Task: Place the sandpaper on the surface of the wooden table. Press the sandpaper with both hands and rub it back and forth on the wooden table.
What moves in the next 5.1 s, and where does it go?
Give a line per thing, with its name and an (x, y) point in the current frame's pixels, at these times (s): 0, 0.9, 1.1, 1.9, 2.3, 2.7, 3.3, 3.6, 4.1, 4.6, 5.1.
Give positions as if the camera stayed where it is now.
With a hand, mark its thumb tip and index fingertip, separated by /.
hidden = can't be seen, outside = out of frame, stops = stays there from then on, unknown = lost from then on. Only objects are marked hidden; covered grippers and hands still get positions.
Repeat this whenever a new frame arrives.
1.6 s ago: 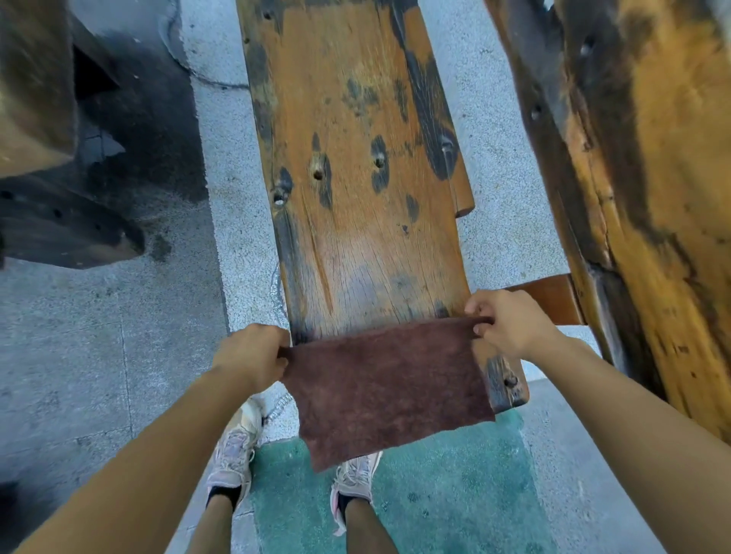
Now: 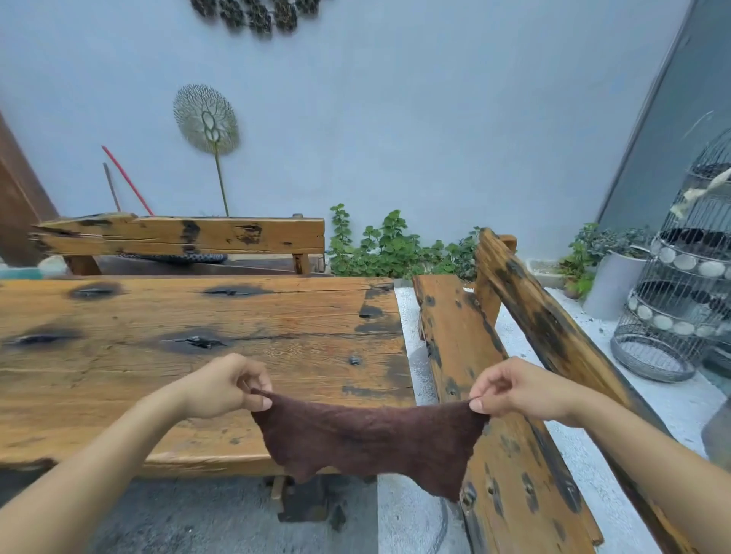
dark reddish-brown cloth (sandpaper sheet): (369, 440) (324, 340) (327, 382) (338, 438) (338, 428) (344, 428) (343, 383) (347, 351) (354, 313) (357, 293) (357, 292)
left hand: (268, 405)/(266, 404) (264, 358)/(267, 353) (272, 408)/(276, 409) (281, 477)/(284, 473) (323, 422)/(317, 401) (326, 421)/(319, 413) (331, 370)/(322, 370) (335, 343)/(327, 330) (343, 302)/(337, 294) (349, 282)/(342, 277) (347, 285)/(345, 277)
right hand: (473, 407)/(474, 410) (382, 345)/(382, 347) (385, 396)/(384, 399) (398, 495)/(406, 493) (348, 426)/(370, 405) (349, 432)/(371, 415) (351, 380)/(368, 366) (356, 342)/(373, 328) (362, 304)/(376, 295) (363, 280)/(376, 272) (362, 284)/(373, 274)

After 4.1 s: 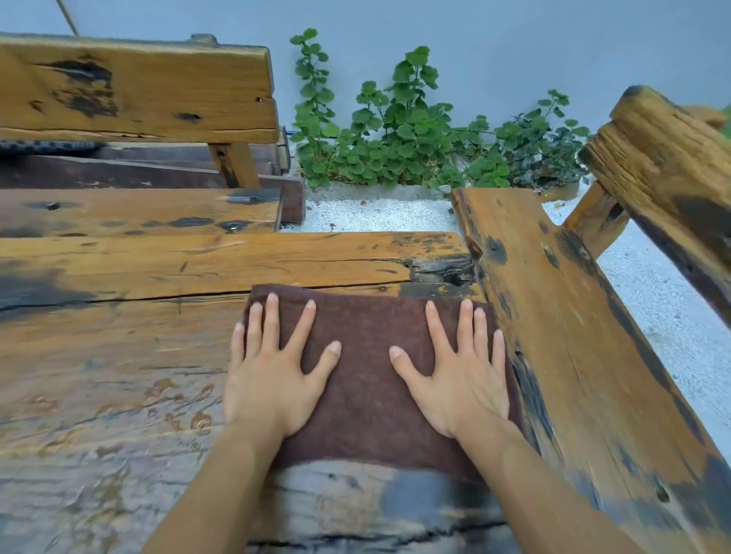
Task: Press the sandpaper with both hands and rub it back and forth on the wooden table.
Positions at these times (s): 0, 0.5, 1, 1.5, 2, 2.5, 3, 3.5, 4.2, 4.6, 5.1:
dark reddish-brown cloth (sandpaper sheet): (371, 382) (365, 271) (366, 272) (366, 396) outside hidden hidden outside outside (245, 450) (275, 275)
left hand: (332, 345)/(310, 300) (343, 243)/(321, 219) (340, 257)/(331, 224) (327, 401)/(319, 340) outside unknown
right hand: (399, 347)/(436, 301) (386, 236)/(418, 206) (384, 254)/(411, 214) (398, 393)/(422, 331) outside unknown

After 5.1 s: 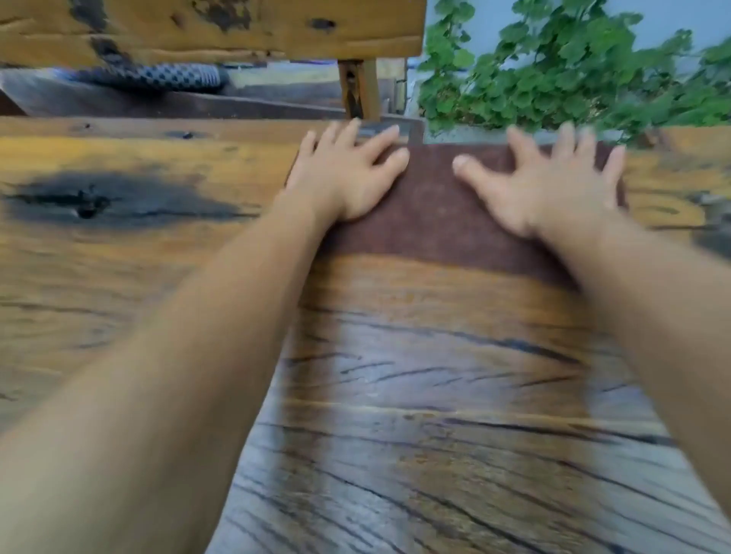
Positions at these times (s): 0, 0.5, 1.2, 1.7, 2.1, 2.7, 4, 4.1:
dark reddish-brown cloth (sandpaper sheet): (451, 206) (452, 203) (402, 553) hidden hidden hidden outside outside
left hand: (403, 153)/(393, 129) (398, 175)/(390, 135) (328, 535)/(336, 415) unknown
right hand: (457, 155)/(512, 131) (458, 182)/(518, 135) outside/(517, 460) unknown

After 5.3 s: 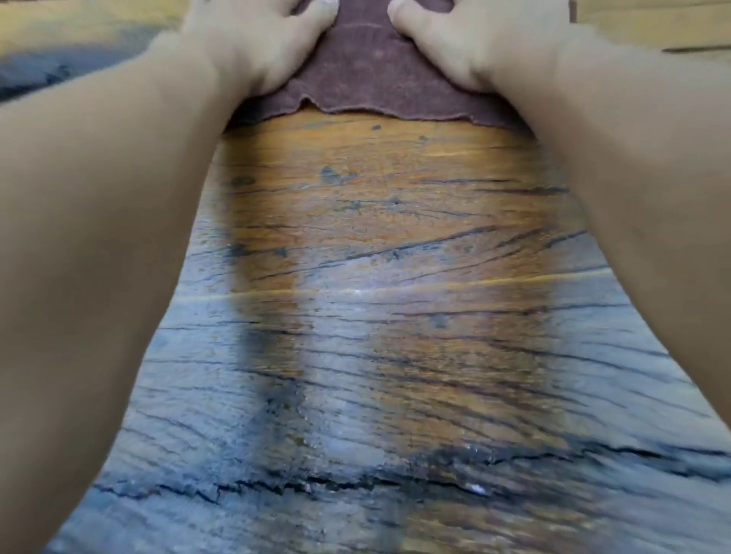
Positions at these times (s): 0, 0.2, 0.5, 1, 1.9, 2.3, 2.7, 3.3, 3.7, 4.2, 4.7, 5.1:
dark reddish-brown cloth (sandpaper sheet): hidden hidden (365, 119) (349, 413) outside hidden hidden outside (249, 383) (267, 66) (261, 57) (231, 153)

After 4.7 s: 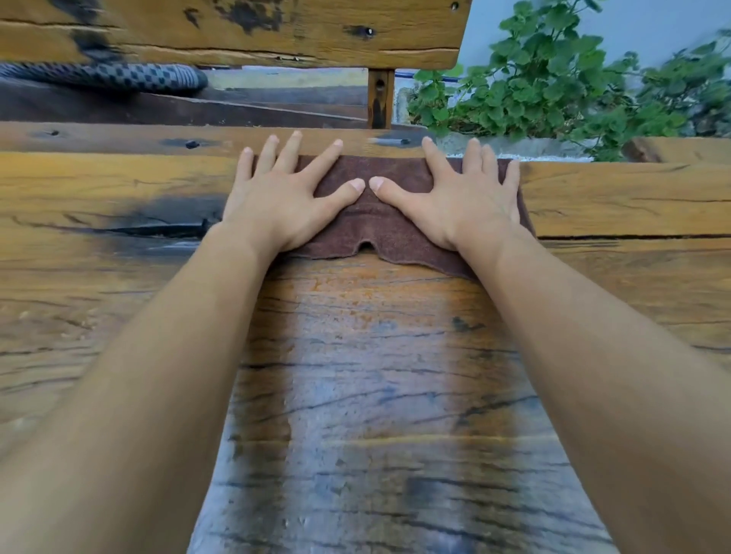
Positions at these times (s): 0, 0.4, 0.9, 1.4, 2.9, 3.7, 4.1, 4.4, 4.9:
dark reddish-brown cloth (sandpaper sheet): (371, 208) (367, 297) outside hidden hidden (157, 415) (228, 202) (230, 194) (187, 282)
left hand: (360, 183)/(339, 142) (341, 304)/(327, 233) outside unknown
right hand: (372, 179)/(426, 139) (367, 300)/(427, 224) outside unknown

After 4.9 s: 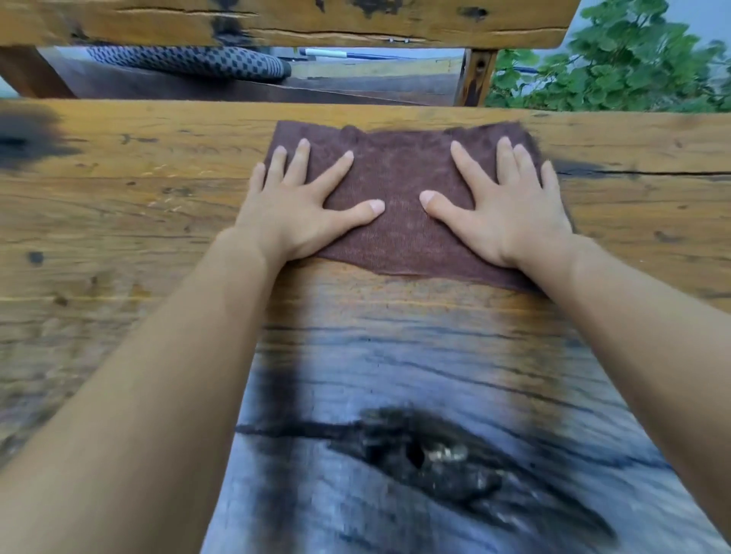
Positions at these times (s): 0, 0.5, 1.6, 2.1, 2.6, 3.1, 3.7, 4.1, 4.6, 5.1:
dark reddish-brown cloth (sandpaper sheet): (402, 202) outside hidden outside outside (171, 510) (230, 245) (268, 153) (263, 152) (238, 249)
left hand: (378, 204)/(350, 153) outside/(313, 465) unknown
right hand: (426, 193)/(456, 146) outside/(503, 452) unknown

